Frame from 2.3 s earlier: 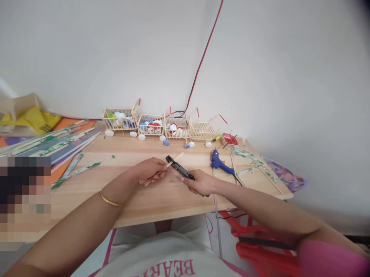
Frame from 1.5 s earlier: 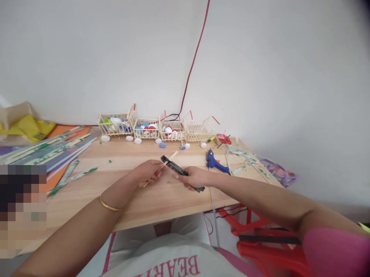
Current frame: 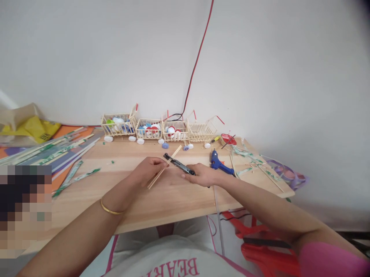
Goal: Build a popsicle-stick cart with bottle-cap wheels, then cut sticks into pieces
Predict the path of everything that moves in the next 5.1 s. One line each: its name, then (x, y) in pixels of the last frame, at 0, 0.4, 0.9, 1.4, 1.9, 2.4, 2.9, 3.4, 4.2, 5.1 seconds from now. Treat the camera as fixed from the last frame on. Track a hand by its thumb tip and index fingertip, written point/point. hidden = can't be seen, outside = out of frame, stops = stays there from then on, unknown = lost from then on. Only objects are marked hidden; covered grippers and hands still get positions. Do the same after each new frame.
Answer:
black cutting pliers: (182, 166) (183, 167) (183, 168) (184, 168) (188, 166) (182, 169) (180, 169) (199, 163) (196, 161) (189, 157)
thin wooden stick: (164, 167) (167, 166) (168, 164) (170, 159) (158, 157) (148, 164) (148, 164) (148, 164) (161, 155) (168, 153)
thin wooden stick: (165, 168) (167, 167) (169, 165) (168, 168) (171, 165) (167, 164) (164, 166) (161, 160) (155, 149) (164, 159)
left hand: (170, 165)/(168, 168) (172, 163)/(168, 167) (171, 162)/(167, 168) (167, 159)/(166, 166) (156, 157)/(158, 160) (170, 165)/(167, 169) (167, 166)/(165, 171) (168, 170)/(171, 171) (162, 151)/(163, 149) (172, 161)/(171, 166)
right hand: (181, 176)/(189, 179) (183, 177)/(189, 180) (181, 177)/(183, 177) (185, 177)/(185, 178) (185, 173)/(194, 181) (179, 178)/(186, 180) (179, 177)/(186, 180) (194, 172)/(203, 180) (188, 175)/(189, 173) (180, 170)/(181, 164)

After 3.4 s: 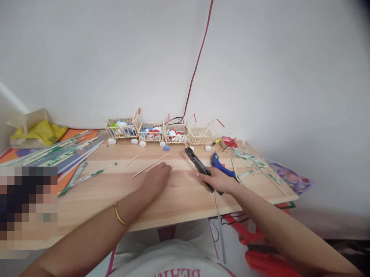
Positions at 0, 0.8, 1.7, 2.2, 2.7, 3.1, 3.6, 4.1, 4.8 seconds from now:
black cutting pliers: (200, 165) (197, 163) (190, 159) (196, 151) (196, 147) (194, 148) (192, 148) (203, 151) (187, 168)
thin wooden stick: (150, 165) (162, 157) (169, 155) (179, 160) (183, 159) (181, 160) (176, 168) (170, 154) (175, 160)
thin wooden stick: (163, 162) (157, 151) (166, 161) (175, 164) (178, 164) (177, 166) (171, 178) (168, 158) hidden
left hand: (169, 172)/(172, 173) (163, 153)/(165, 151) (173, 163)/(172, 168) (177, 168)/(177, 173) (178, 167)/(180, 169) (177, 164)/(177, 174) (176, 169)/(177, 176) (169, 159)/(172, 163) (169, 166)/(176, 160)
right hand: (195, 174)/(204, 183) (188, 176)/(190, 175) (181, 172)/(182, 166) (180, 166)/(182, 159) (179, 163)/(181, 158) (178, 161)/(180, 158) (177, 164)/(179, 160) (193, 162)/(192, 156) (188, 184)/(188, 167)

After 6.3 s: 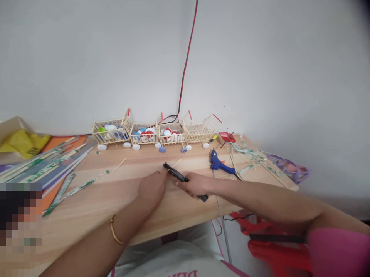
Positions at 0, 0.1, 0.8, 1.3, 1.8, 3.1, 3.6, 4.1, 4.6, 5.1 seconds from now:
black cutting pliers: (180, 177) (178, 178) (179, 184) (179, 180) (181, 180) (195, 162) (193, 156) stops
thin wooden stick: (169, 171) (168, 171) hidden hidden hidden (154, 154) (154, 154) (155, 162) (153, 161) (156, 158)
thin wooden stick: hidden hidden hidden hidden hidden (152, 153) (152, 154) (153, 163) (151, 162) (154, 158)
left hand: (162, 178)/(166, 173) (162, 178)/(165, 173) (162, 178)/(165, 173) (161, 177)/(164, 171) (161, 176)/(165, 170) (156, 154)/(159, 159) (157, 155)/(159, 161) (159, 157)/(160, 159) (155, 157)/(156, 156) (162, 158)/(160, 159)
right hand: (173, 184)/(184, 189) (171, 184)/(185, 190) (172, 185)/(185, 192) (173, 183)/(183, 188) (173, 183)/(181, 186) (186, 181)/(183, 155) (167, 153)/(167, 155) (168, 160)/(166, 161) (160, 178)/(161, 171) (178, 153)/(177, 154)

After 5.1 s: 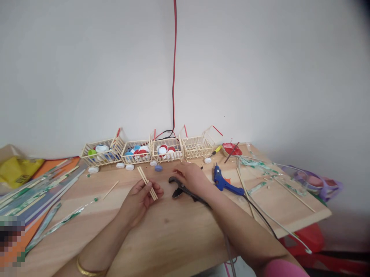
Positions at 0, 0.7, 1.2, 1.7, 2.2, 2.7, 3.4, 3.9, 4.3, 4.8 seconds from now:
black cutting pliers: (186, 190) (186, 190) (186, 190) (186, 190) (186, 190) (186, 190) (186, 197) (183, 219) (209, 199) (213, 195)
thin wooden stick: (149, 183) (150, 183) (150, 184) (149, 184) (151, 186) (156, 190) (135, 173) (128, 173) (128, 177) (126, 176)
thin wooden stick: (146, 184) (147, 184) (149, 185) (147, 185) (149, 187) (155, 190) (134, 173) (129, 174) (128, 178) (127, 177)
short wooden stick offcut: (147, 182) (149, 183) (150, 183) (149, 183) (150, 185) (156, 192) (141, 181) hidden hidden hidden
left hand: (154, 183)/(154, 184) (156, 183)/(155, 185) (156, 183)/(155, 186) (156, 184)/(155, 187) (157, 188)/(160, 190) (162, 193)/(164, 195) (142, 178)/(143, 173) (124, 180)/(127, 176) (119, 185)/(122, 185) (119, 183)/(121, 185)
right hand: (174, 175)/(173, 175) (184, 165)/(183, 161) (172, 173)/(166, 167) (163, 171)/(160, 159) (158, 181)/(158, 181) (167, 199)/(162, 182) (192, 211)/(184, 182) (177, 226)/(183, 193) (202, 209)/(211, 191) (203, 204)/(210, 182)

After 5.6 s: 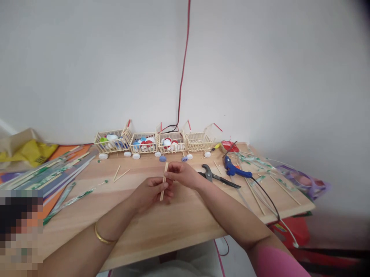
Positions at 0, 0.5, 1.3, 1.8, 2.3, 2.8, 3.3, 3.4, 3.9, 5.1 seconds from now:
thin wooden stick: (164, 181) (166, 175) (167, 173) (163, 176) (168, 170) (168, 169) (169, 173) stops
thin wooden stick: (163, 182) (169, 178) (166, 177) (163, 179) (169, 178) (172, 182) (173, 187) (173, 187) (173, 187) (165, 185)
left hand: (170, 183)/(172, 184) (164, 181)/(165, 184) (149, 176)/(152, 173) (152, 177)/(155, 173) (156, 178)/(161, 177) (157, 181)/(162, 182) (159, 183)/(162, 186) (159, 183)/(162, 186) (160, 183)/(163, 185) (155, 185)/(155, 190)
right hand: (164, 175)/(168, 177) (171, 179)/(173, 180) (179, 177)/(176, 180) (176, 180)/(173, 184) (179, 173)/(176, 174) (180, 173)/(178, 173) (181, 176)/(179, 178) (181, 176)/(179, 178) (181, 170)/(179, 171) (175, 188)/(176, 189)

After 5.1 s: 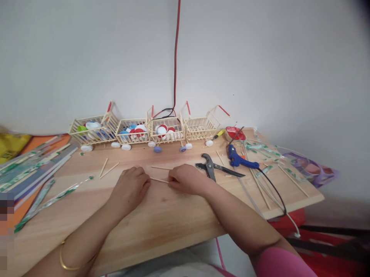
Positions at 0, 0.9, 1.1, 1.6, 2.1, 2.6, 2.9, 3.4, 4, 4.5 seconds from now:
thin wooden stick: (164, 168) (164, 168) (164, 168) (161, 168) (159, 172) (153, 179) (151, 160) (147, 158) (151, 158) (154, 174)
thin wooden stick: (160, 180) (159, 178) (158, 176) (161, 169) (160, 175) (155, 178) (157, 161) (155, 157) (160, 157) (159, 174)
left hand: (148, 181)/(148, 185) (148, 180)/(147, 185) (147, 174)/(149, 175) (144, 169)/(148, 169) (149, 172)/(154, 172) (146, 177)/(153, 178) (142, 168)/(149, 167) (152, 166)/(156, 170) (150, 170)/(156, 167) (148, 171)/(153, 174)
right hand: (172, 183)/(173, 184) (171, 180)/(172, 181) (169, 178)/(171, 179) (174, 168)/(173, 165) (173, 172)/(172, 172) (167, 177)/(163, 177) (191, 160)/(190, 161) (160, 158)/(157, 155) (152, 160)/(155, 162) (169, 174)/(168, 176)

